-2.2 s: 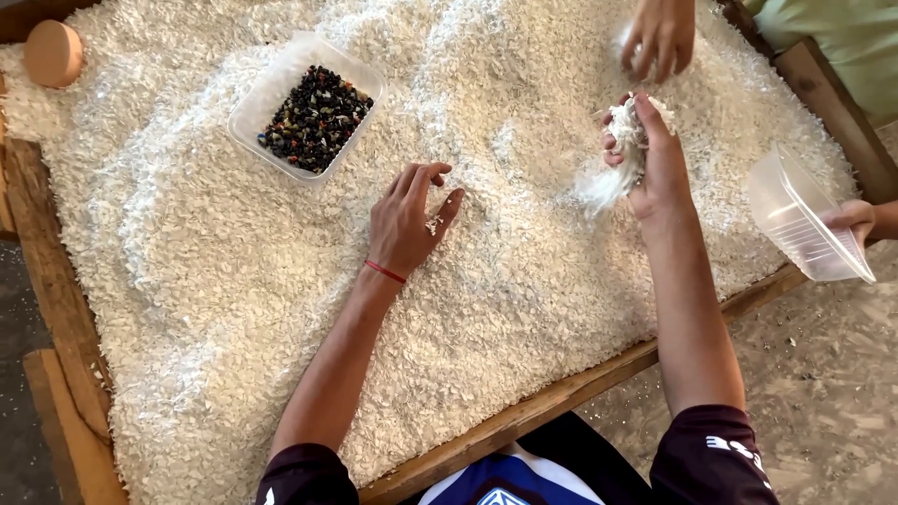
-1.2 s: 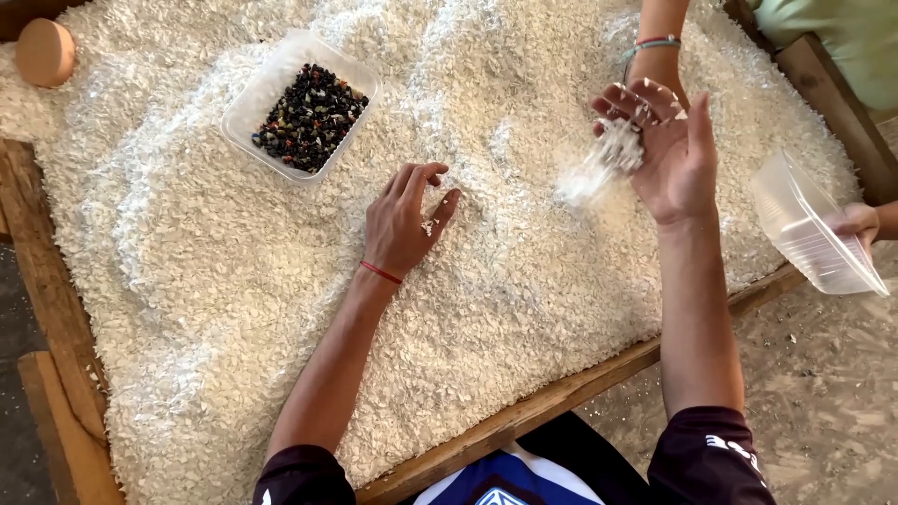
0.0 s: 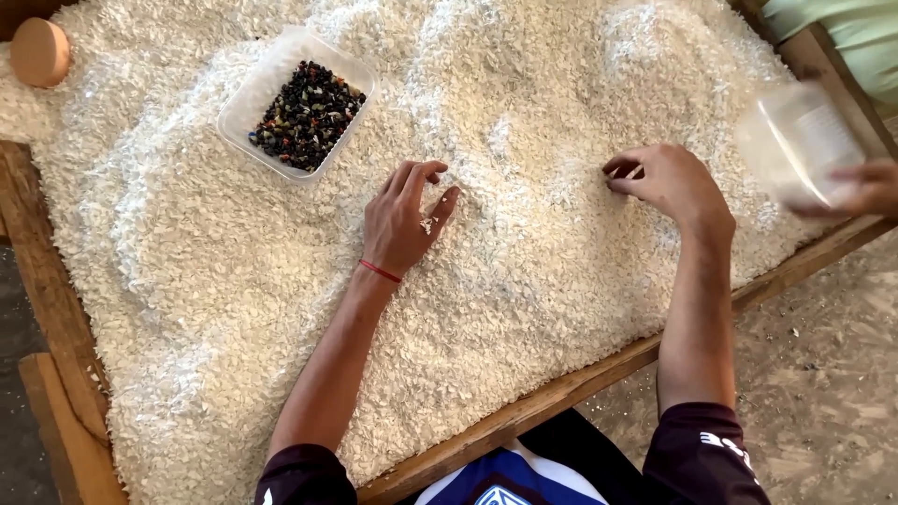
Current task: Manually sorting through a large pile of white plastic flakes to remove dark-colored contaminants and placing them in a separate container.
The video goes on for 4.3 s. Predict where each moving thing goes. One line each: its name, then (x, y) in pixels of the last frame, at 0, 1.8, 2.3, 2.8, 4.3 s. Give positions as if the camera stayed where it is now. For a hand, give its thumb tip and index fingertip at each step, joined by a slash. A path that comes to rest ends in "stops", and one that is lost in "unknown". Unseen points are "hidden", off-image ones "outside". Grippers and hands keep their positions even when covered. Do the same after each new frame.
right hand: (606, 192)/(605, 177) (470, 156)/(459, 144) (356, 99)/(351, 87) (464, 102)/(490, 67) (532, 154)/(549, 100)

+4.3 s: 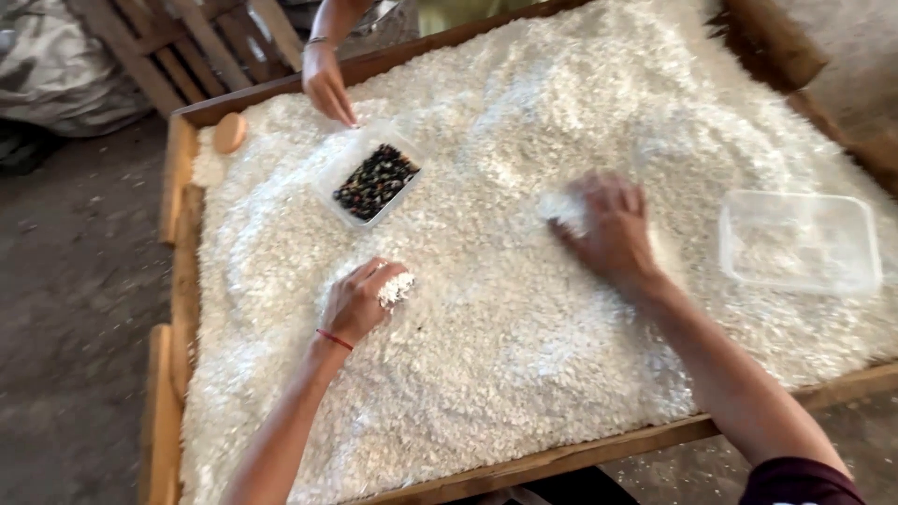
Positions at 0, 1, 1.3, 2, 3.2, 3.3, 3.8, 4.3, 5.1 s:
left hand: (399, 301)/(403, 274) (418, 334)/(417, 322) (421, 333)/(419, 322) (403, 314)/(408, 307) (450, 336)/(444, 284) (447, 340)/(438, 290) (433, 344)/(422, 316) (382, 321)/(403, 301) (491, 380)/(476, 306)
right hand: (550, 229)/(572, 185) (536, 245)/(549, 200) (534, 243)/(548, 199) (538, 246)/(551, 200) (486, 329)/(469, 290) (477, 361)/(448, 328) (510, 314)/(490, 285) (505, 349)/(476, 311) (504, 347)/(489, 307)

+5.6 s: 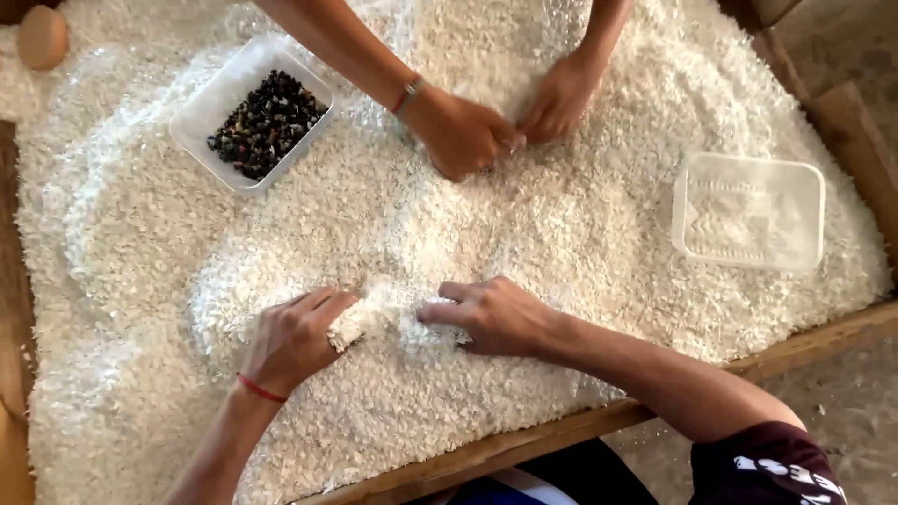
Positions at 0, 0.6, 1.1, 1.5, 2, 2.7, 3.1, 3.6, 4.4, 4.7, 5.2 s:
empty clear plastic container: (748, 212) (748, 212) (748, 212) (748, 212) (782, 218) (819, 258) stops
left hand: (369, 338)/(358, 306) (337, 294)/(315, 254) (360, 314)/(334, 253) (353, 314)/(327, 255) (352, 316)/(328, 254) (352, 317)/(329, 255) (351, 317)/(328, 253) (352, 316)/(328, 255) (383, 374)/(379, 300) (368, 349)/(367, 308) (357, 339)/(354, 313)
right hand: (464, 327)/(419, 325) (440, 326)/(436, 316) (504, 211)/(505, 209) (578, 151)/(574, 147) (672, 179)/(681, 145) (682, 111)/(722, 84) (667, 116)/(676, 125) (451, 302)/(433, 277) (430, 370)/(413, 366) (433, 371)/(417, 367) (436, 386)/(411, 362)

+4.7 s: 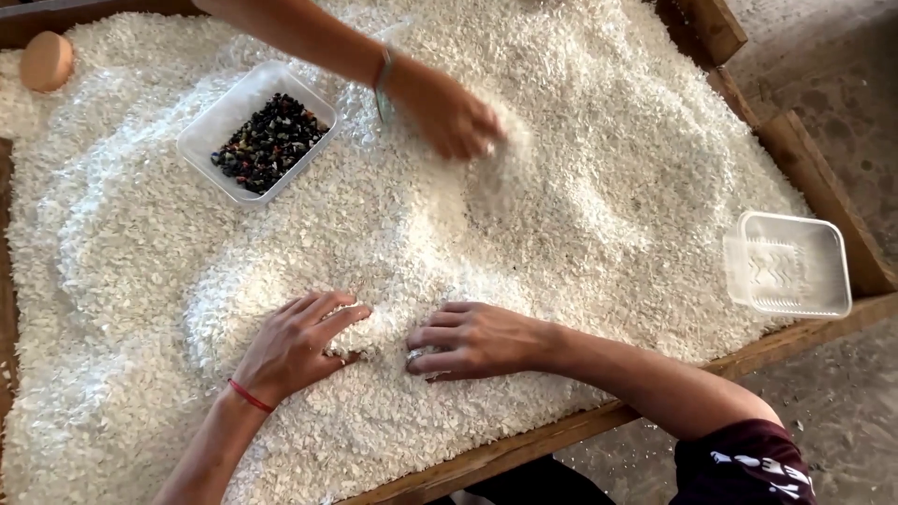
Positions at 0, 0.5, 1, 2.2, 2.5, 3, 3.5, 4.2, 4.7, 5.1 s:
left hand: (364, 358)/(363, 317) (353, 349)/(350, 323) (340, 341)/(351, 317) (351, 340)/(351, 319) (356, 330)/(359, 303) (349, 351)/(345, 303) (257, 264)/(209, 234) (323, 319)/(292, 261) (281, 290)/(279, 266) (231, 261)/(241, 246)
right hand: (431, 374)/(416, 370) (437, 387)/(412, 363) (521, 261)/(518, 252) (537, 254)/(530, 255) (494, 244)/(491, 252) (267, 128)/(275, 121) (339, 151)/(310, 136) (405, 310)/(397, 266) (433, 261)/(420, 236) (434, 256)/(424, 244)

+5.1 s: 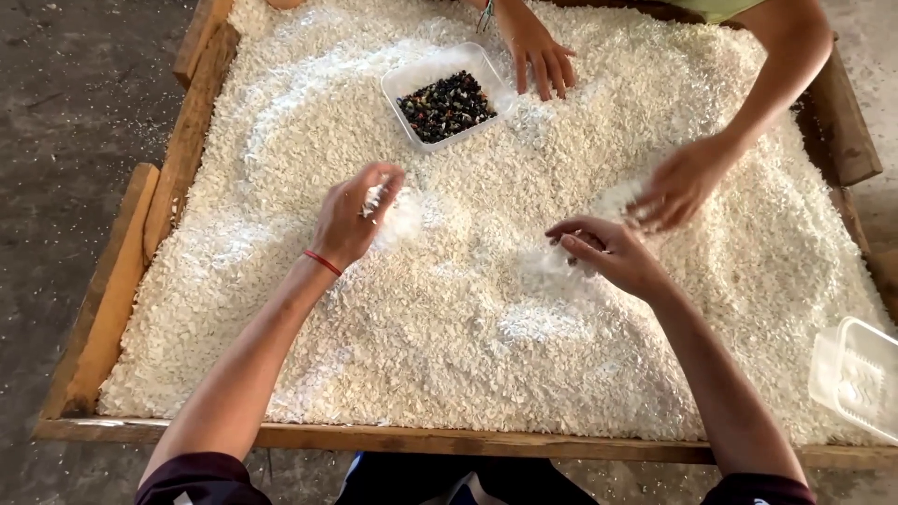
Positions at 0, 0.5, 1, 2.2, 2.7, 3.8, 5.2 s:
left hand: (402, 185)/(406, 179) (457, 261)/(453, 216) (455, 326)/(450, 281) (418, 235)/(393, 189) (452, 270)/(433, 211) (417, 228)/(401, 189) (430, 216)/(436, 214)
right hand: (559, 248)/(547, 237) (465, 385)/(435, 359) (530, 269)/(510, 252) (448, 425)/(417, 392) (461, 342)/(485, 313) (533, 392)/(505, 365) (476, 356)/(469, 320)

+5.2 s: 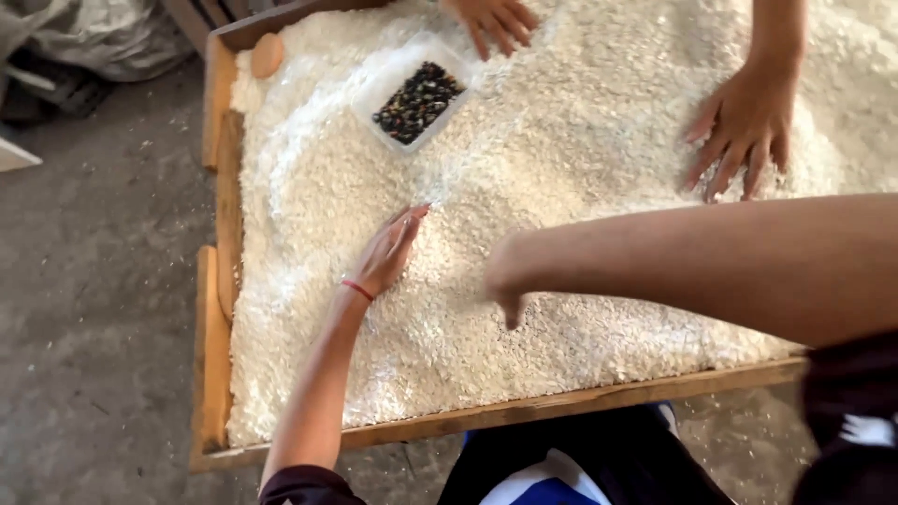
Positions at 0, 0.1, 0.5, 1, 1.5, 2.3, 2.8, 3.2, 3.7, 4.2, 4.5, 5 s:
left hand: (416, 217)/(432, 210) (421, 221)/(432, 209) (451, 260)/(442, 208) (442, 241)/(441, 216) (448, 310)/(438, 294) (479, 324)/(469, 249) (479, 319)/(470, 241) stops
right hand: (512, 331)/(503, 298) (504, 347)/(482, 310) (470, 315)/(506, 293) (507, 216)/(482, 199) (575, 325)/(553, 314) (492, 314)/(517, 277) (522, 253)/(515, 216) (582, 191)/(590, 160) (566, 240)/(556, 203) (587, 159)/(546, 177) (590, 155)/(529, 184) (599, 156)/(530, 178)

